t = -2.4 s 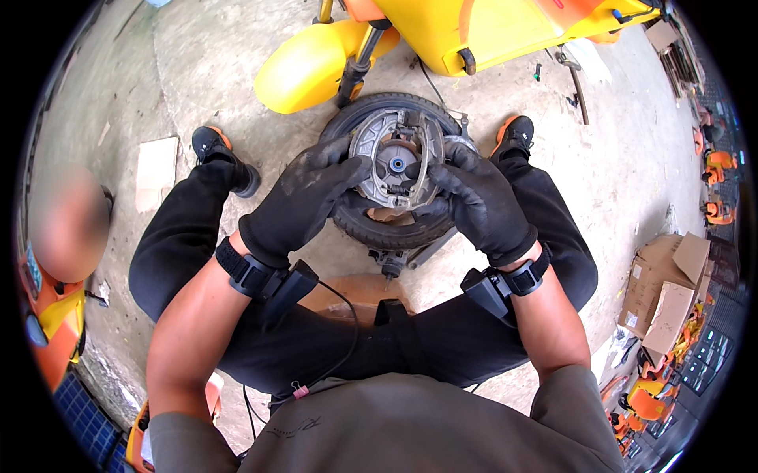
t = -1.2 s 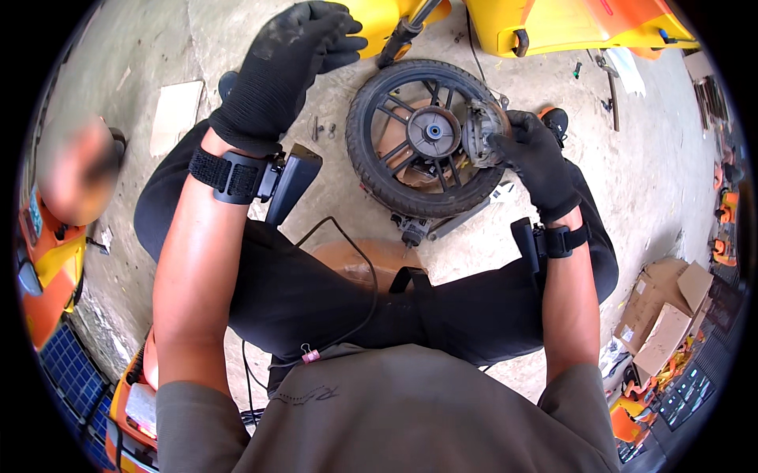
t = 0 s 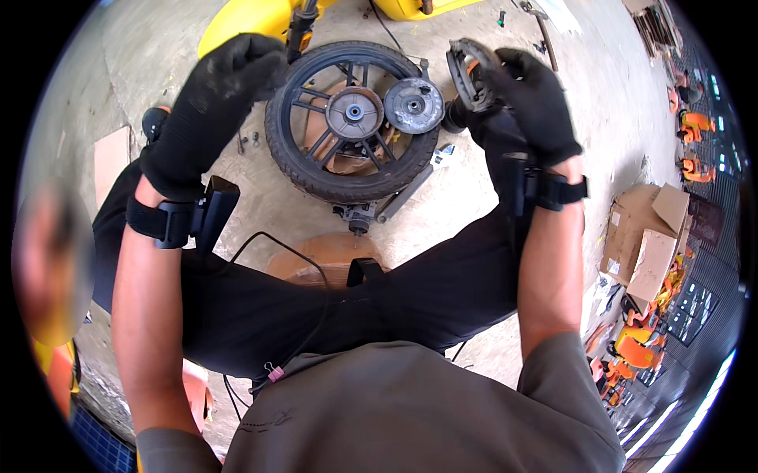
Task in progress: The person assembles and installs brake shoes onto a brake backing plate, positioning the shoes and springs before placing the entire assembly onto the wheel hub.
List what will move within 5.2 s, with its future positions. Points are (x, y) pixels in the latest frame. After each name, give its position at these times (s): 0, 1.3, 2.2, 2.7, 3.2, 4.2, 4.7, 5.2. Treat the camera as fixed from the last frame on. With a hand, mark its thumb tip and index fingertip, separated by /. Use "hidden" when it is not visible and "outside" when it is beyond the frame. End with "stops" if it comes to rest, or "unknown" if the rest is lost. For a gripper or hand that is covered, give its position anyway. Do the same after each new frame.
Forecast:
pair of curved brake shoes with springs: (471, 74) (519, 88) (422, 86) (397, 82) (417, 51) (396, 81) (427, 107) (428, 109)
round brake backing plate with lever arm: (415, 105) (430, 94) (275, 52) (235, 45) (277, 50) (337, 84) (344, 86) (341, 101)
left hand: (274, 70)/(288, 61) (422, 101)/(419, 96) (243, 75)/(229, 25) (220, 86)/(206, 36) (234, 49)/(251, 45) (255, 78)/(283, 48) (260, 55)/(309, 50) (293, 112)/(310, 79)
right hand: (489, 70)/(494, 59) (536, 82)/(530, 70) (437, 64)/(415, 59) (390, 67)/(376, 68) (420, 47)/(410, 40) (379, 85)/(381, 66) (422, 75)/(401, 71) (418, 69)/(396, 74)

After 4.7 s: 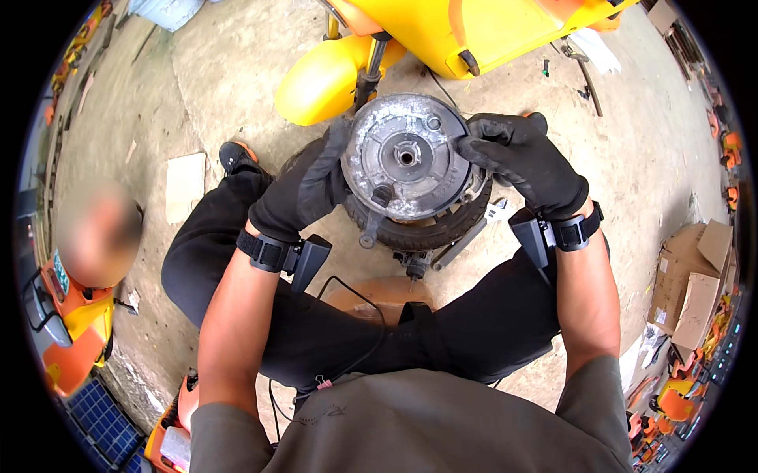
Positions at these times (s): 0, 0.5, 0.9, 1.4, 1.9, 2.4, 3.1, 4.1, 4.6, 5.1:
pair of curved brake shoes with springs: (471, 175) (473, 176) (482, 125) (478, 116) (474, 115) (467, 130) (454, 137) (433, 141) stops
round brake backing plate with lever arm: (406, 157) (404, 169) (386, 143) (380, 143) (362, 160) (383, 193) (380, 192) (380, 192) (380, 188) (371, 187)
left hand: (339, 124)/(377, 120) (365, 173)/(378, 145) (354, 138)/(378, 122) (355, 157)/(359, 128) (358, 170)/(356, 157) (370, 189)/(372, 189) (349, 160)/(345, 150) (416, 228)/(397, 240) (402, 229)/(392, 239) (390, 232)/(383, 236)
right hand: (466, 149)/(451, 144) (463, 144)/(448, 145) (502, 112)/(484, 100) (506, 105)/(493, 80) (501, 104)/(490, 82) (488, 116)/(482, 96) (467, 125)/(459, 103) (442, 127)/(436, 104) (444, 129)/(438, 105) (446, 131)/(443, 108)

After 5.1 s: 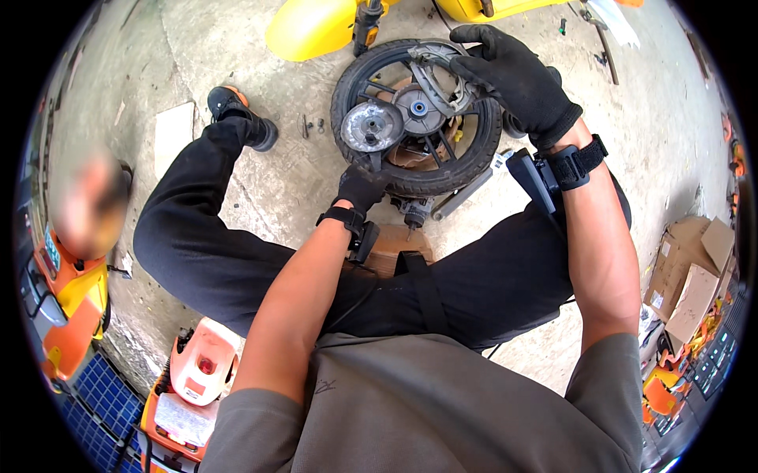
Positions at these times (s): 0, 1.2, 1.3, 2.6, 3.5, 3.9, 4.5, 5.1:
pair of curved brake shoes with springs: (444, 78) (467, 123) (463, 121) (423, 114) stops
round brake backing plate with lever arm: (372, 127) (334, 38) (330, 39) (368, 12) (375, 28) (394, 27) (402, 28) (402, 30)
left hand: (390, 175)/(382, 179) (273, 81)/(288, 90) (271, 83)/(290, 88) (265, 62)/(301, 75) (246, 47)/(279, 86) (287, 51)/(315, 85) (302, 72)/(324, 89) (281, 47)/(318, 49)
right hand: (459, 62)/(456, 40) (456, 108)/(462, 97) (451, 106)/(457, 98) (437, 42)/(417, 19) (438, 40)/(420, 48) (445, 63)/(435, 43) (463, 38)/(440, 42) (458, 37)/(443, 50)

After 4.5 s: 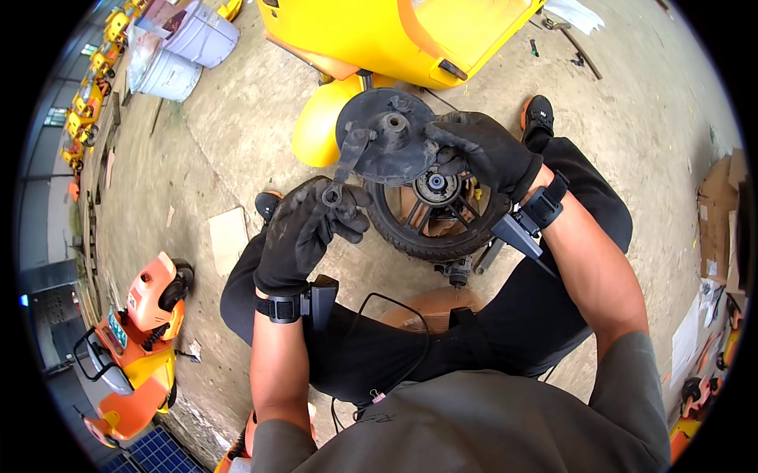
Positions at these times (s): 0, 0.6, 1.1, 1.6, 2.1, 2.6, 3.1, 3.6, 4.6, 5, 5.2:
round brake backing plate with lever arm: (388, 136) (390, 135) (390, 135) (390, 142) (386, 134) (412, 150) (381, 133) (393, 122) (395, 132) (393, 222) (398, 250)
left hand: (327, 198)/(347, 202) (307, 178)/(333, 171) (329, 182)/(349, 174) (340, 206)/(355, 185) (366, 193)/(385, 174) (390, 208)/(367, 158) (377, 195)/(353, 152) (402, 202)/(367, 150) (409, 218)/(344, 148) (326, 197)/(361, 192) (368, 247)/(373, 212)
right hand: (434, 128)/(421, 134) (432, 126)/(426, 138) (429, 131)/(425, 145) (430, 136)/(426, 149) (431, 140)/(416, 134) (435, 164)/(415, 137) (418, 172)/(396, 133) (440, 123)/(411, 113) (439, 134)/(418, 130) (425, 202)/(402, 199) (417, 224)/(405, 224)

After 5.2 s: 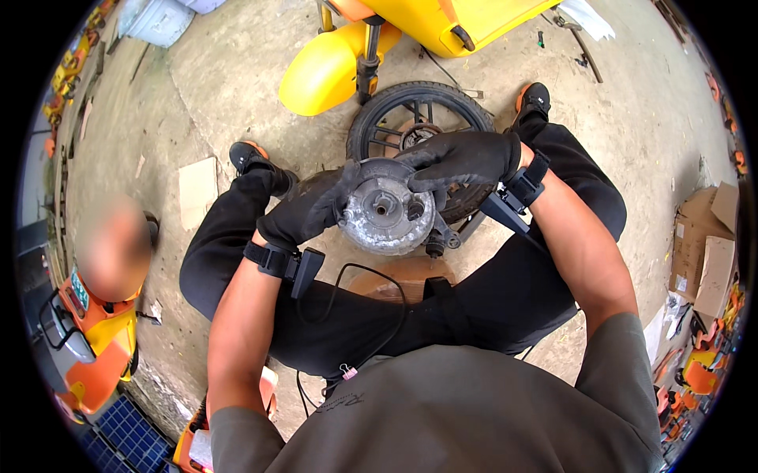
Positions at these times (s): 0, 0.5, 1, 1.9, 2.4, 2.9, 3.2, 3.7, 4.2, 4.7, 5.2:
round brake backing plate with lever arm: (386, 207) (379, 178) (365, 157) (390, 161) (408, 187) (388, 165) (375, 157) (367, 162) stops
left hand: (353, 201)/(363, 164) (348, 183)/(354, 153) (308, 143)/(340, 134) (344, 156)/(371, 147) (391, 197)/(393, 177) (375, 184)/(371, 153) (369, 173)/(363, 150) (346, 163)/(350, 165) (341, 167)/(346, 168) (319, 162)/(329, 168) (343, 146)/(344, 143)
right hand: (413, 180)/(398, 179) (413, 138)/(399, 140) (419, 131)/(403, 135) (421, 134)/(415, 132) (445, 159)/(441, 156) (416, 133)/(414, 131) (402, 131)/(398, 127) (395, 138)/(394, 134) (389, 137)/(389, 131) (416, 103)/(418, 105) (438, 138)/(442, 132)

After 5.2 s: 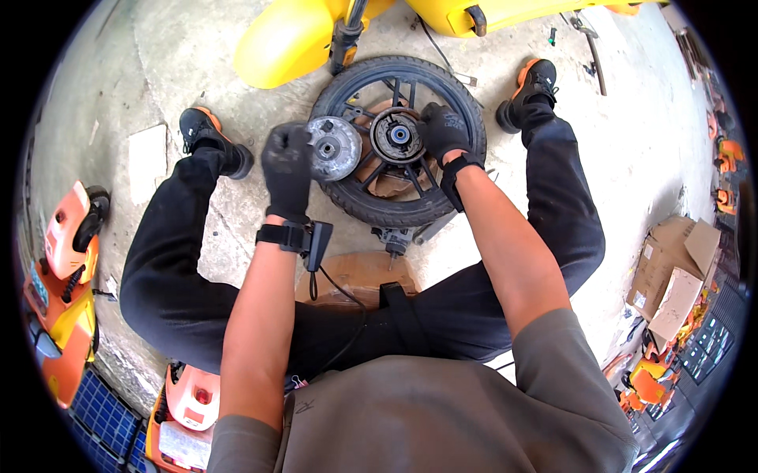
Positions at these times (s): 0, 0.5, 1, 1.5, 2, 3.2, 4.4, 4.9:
pair of curved brake shoes with springs: (399, 136) (394, 136) (399, 131) (399, 132) (402, 136) (389, 184) (351, 182) (351, 178)
left hand: (303, 129)/(305, 125) (400, 192)/(395, 192) (401, 187)/(399, 185) (395, 190)/(392, 191) (392, 184)/(389, 188) (366, 187)/(372, 171) (345, 180)/(339, 175) (335, 174)/(334, 169)
right hand: (417, 124)/(421, 117) (386, 137)/(389, 130) (383, 135)/(386, 129) (381, 135)/(384, 129) (392, 137)/(395, 135) (441, 166)/(428, 162) (371, 171)/(373, 174) (374, 162)/(374, 164)

